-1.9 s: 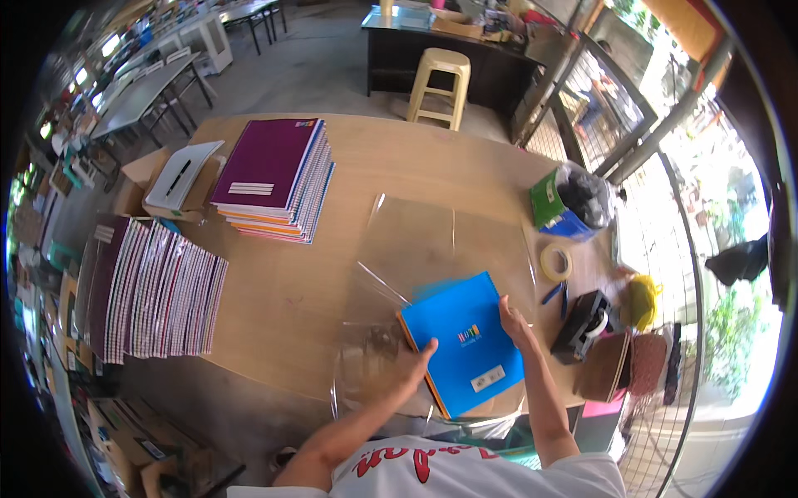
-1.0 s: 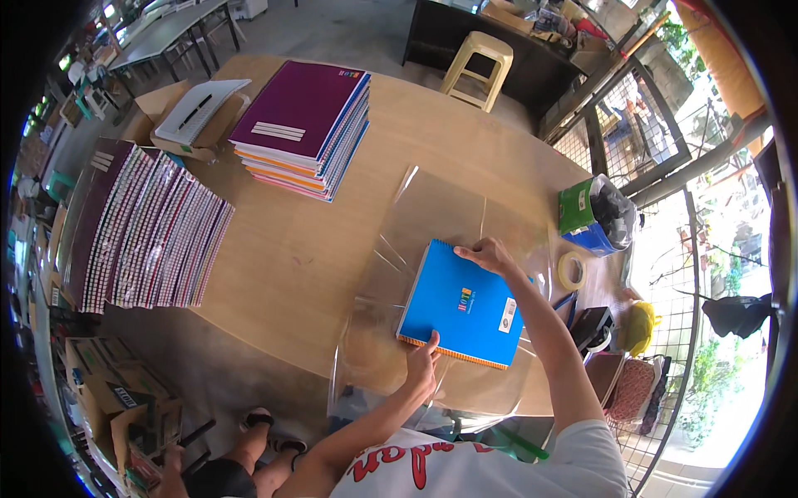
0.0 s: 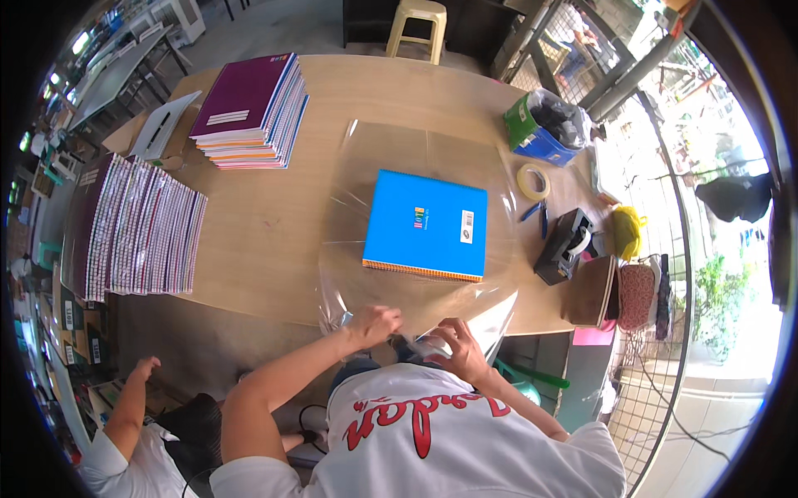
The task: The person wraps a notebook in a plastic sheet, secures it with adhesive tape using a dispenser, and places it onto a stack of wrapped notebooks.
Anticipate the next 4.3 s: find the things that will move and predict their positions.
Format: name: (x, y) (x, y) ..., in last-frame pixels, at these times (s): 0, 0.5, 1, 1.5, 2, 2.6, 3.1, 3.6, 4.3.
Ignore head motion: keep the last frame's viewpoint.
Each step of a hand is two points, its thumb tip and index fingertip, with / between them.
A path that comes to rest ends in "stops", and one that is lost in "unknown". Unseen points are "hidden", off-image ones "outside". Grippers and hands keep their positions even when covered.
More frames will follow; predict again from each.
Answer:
clear plastic sheet: (421, 243) (431, 250) (426, 259) (426, 253) (443, 223) (429, 217) (416, 206) (423, 217) (428, 225)
left hand: (395, 329)/(394, 325) (414, 337)/(413, 319) (408, 334)/(392, 337) (377, 342)/(397, 324) (374, 220)/(380, 202) (448, 275)/(447, 246) (446, 261)/(437, 242) (417, 200)/(413, 210) (442, 246)/(424, 224)
right hand: (429, 360)/(432, 334) (448, 331)/(442, 320) (441, 369)/(443, 355) (474, 344)/(471, 335) (531, 224)/(531, 222) (507, 225)/(511, 227) (431, 142)/(429, 142) (451, 216)/(445, 214) (439, 209)/(431, 201)

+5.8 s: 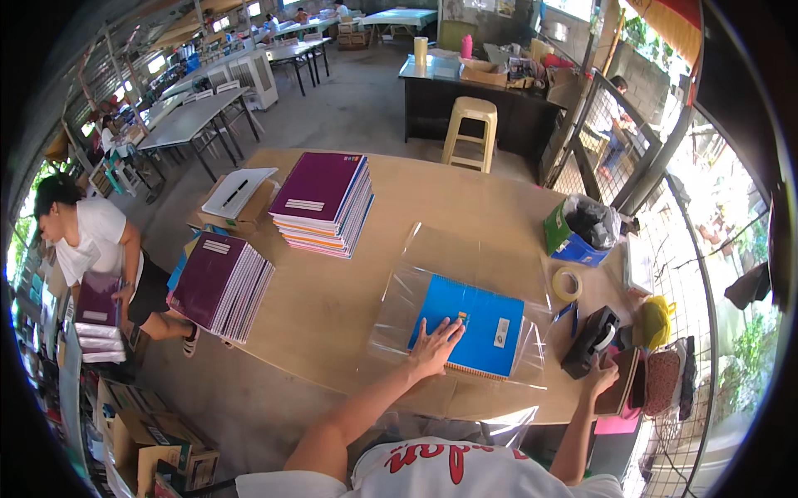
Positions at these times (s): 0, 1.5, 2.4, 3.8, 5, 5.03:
bundle of spiral notebooks with blue cover: (470, 325) (470, 325) (476, 336) (482, 343) stops
clear plastic sheet: (464, 326) (460, 324) (473, 343) (480, 345) (483, 334) (483, 334)
left hand: (443, 372)/(463, 326) (399, 334)/(380, 310) (454, 356)/(419, 324) (454, 384)/(465, 337) (475, 375)/(493, 338) (475, 374)/(492, 338)
right hand: (601, 358)/(608, 361) (480, 335)/(499, 293) (500, 361)/(527, 322) (540, 318)/(549, 272) (509, 270)/(504, 243) (510, 269)/(504, 242)

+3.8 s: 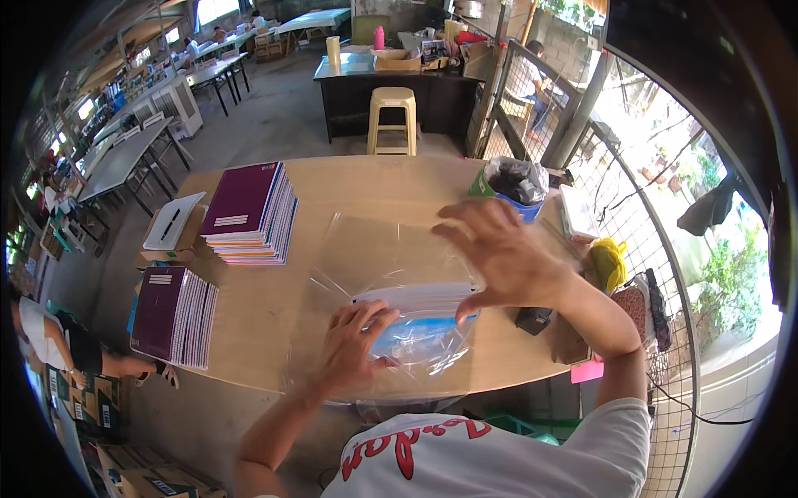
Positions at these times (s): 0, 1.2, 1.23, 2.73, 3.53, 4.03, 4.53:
clear plastic sheet: (414, 319) (418, 308) (418, 308) (416, 310) (418, 306) (415, 310) (432, 310)
left hand: (399, 363)/(396, 314) (421, 351)/(426, 310) (421, 350)/(426, 310) (420, 342)/(424, 311) (395, 336)/(393, 315) (392, 331)/(388, 318) (422, 330)/(433, 294)
right hand: (461, 278)/(455, 229) (425, 239)/(416, 213) (427, 238)/(415, 213) (437, 299)/(465, 225) (446, 333)/(441, 310) (452, 320)/(451, 307) (466, 334)/(458, 293)

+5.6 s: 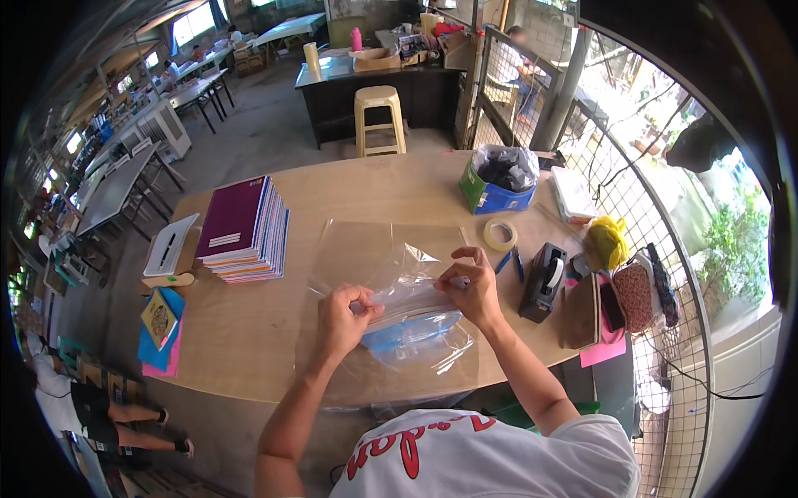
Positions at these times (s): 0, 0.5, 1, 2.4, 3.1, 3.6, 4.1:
bundle of spiral notebooks with blue cover: (407, 316) (407, 316) (407, 316) (409, 314) (432, 309) (417, 313) (416, 314)
clear plastic sheet: (409, 306) (415, 309) (411, 311) (412, 319) (428, 319) (417, 320) (419, 327)
left hand: (381, 309)/(367, 304) (390, 296)/(392, 273) (372, 309)/(377, 296) (378, 336)/(392, 300) (401, 326)/(405, 286) (403, 324)/(407, 285) (443, 323)/(431, 281)
right hand: (439, 286)/(443, 278) (438, 286)/(443, 277) (436, 283)/(440, 273) (440, 340)/(423, 333) (546, 297)/(544, 306) (430, 334)/(427, 344) (395, 376)/(391, 374)

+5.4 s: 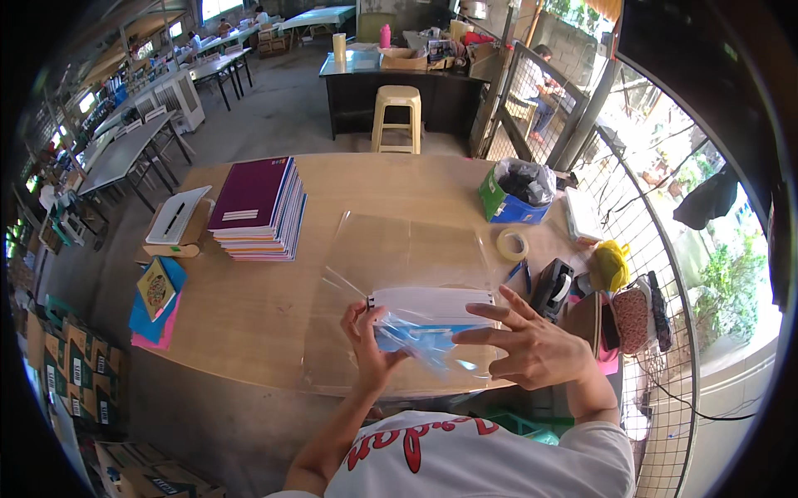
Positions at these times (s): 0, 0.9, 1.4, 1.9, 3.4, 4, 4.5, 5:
clear plastic sheet: (428, 324) (436, 309) (433, 322) (433, 324) (437, 330) (443, 306) (443, 306) (430, 303)
left hand: (419, 358)/(373, 307) (374, 372)/(417, 316) (374, 367)/(436, 328) (401, 377)/(439, 321) (391, 375)/(439, 329) (415, 269)/(400, 232) (419, 340)/(393, 259) (404, 322)/(399, 313)
right hand: (497, 378)/(499, 368) (481, 295)/(482, 286) (440, 316)/(438, 303) (434, 308)/(415, 236) (437, 304)/(439, 230) (508, 307)/(510, 284) (466, 317)/(476, 300) (469, 318)/(472, 307)

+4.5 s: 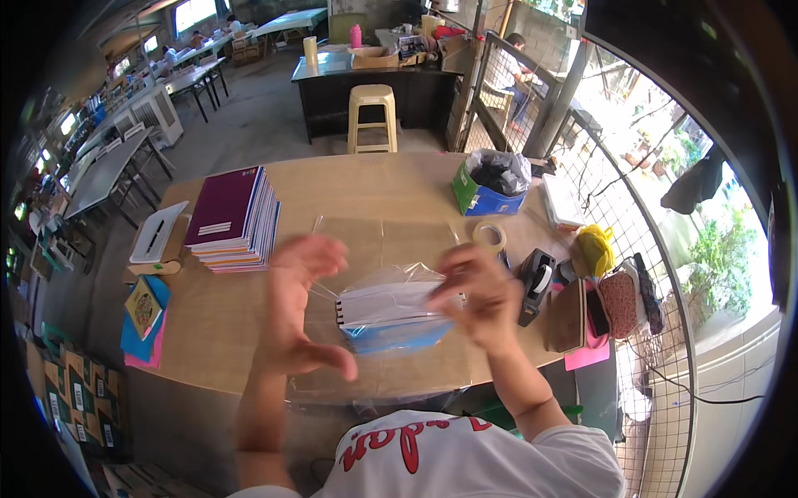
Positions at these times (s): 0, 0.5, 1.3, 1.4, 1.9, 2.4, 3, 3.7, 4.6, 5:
bundle of spiral notebooks with blue cover: (397, 315) (397, 315) (397, 315) (397, 315) (397, 315) (397, 315) (407, 304) (418, 305) (413, 311) (389, 369)
clear plastic sheet: (397, 308) (396, 304) (401, 298) (397, 300) (401, 300) (401, 305) (407, 308) (413, 310) (413, 315) (400, 372)
left hand: (371, 348)/(332, 268) (370, 326)/(364, 317) (372, 291)/(358, 294) (366, 282)/(355, 277) (367, 290)/(369, 287) (366, 294)/(367, 292) (379, 319)/(389, 288) (380, 325)/(392, 276) (395, 333)/(393, 281) (352, 342)/(370, 347)
right hand: (426, 318)/(434, 300) (439, 316)/(440, 305) (435, 287)/(444, 277) (432, 278)/(437, 263) (431, 293)/(426, 277) (405, 324)/(401, 316) (415, 334)/(401, 327) (526, 311)/(522, 317) (421, 336)/(434, 342) (437, 348)/(426, 325)

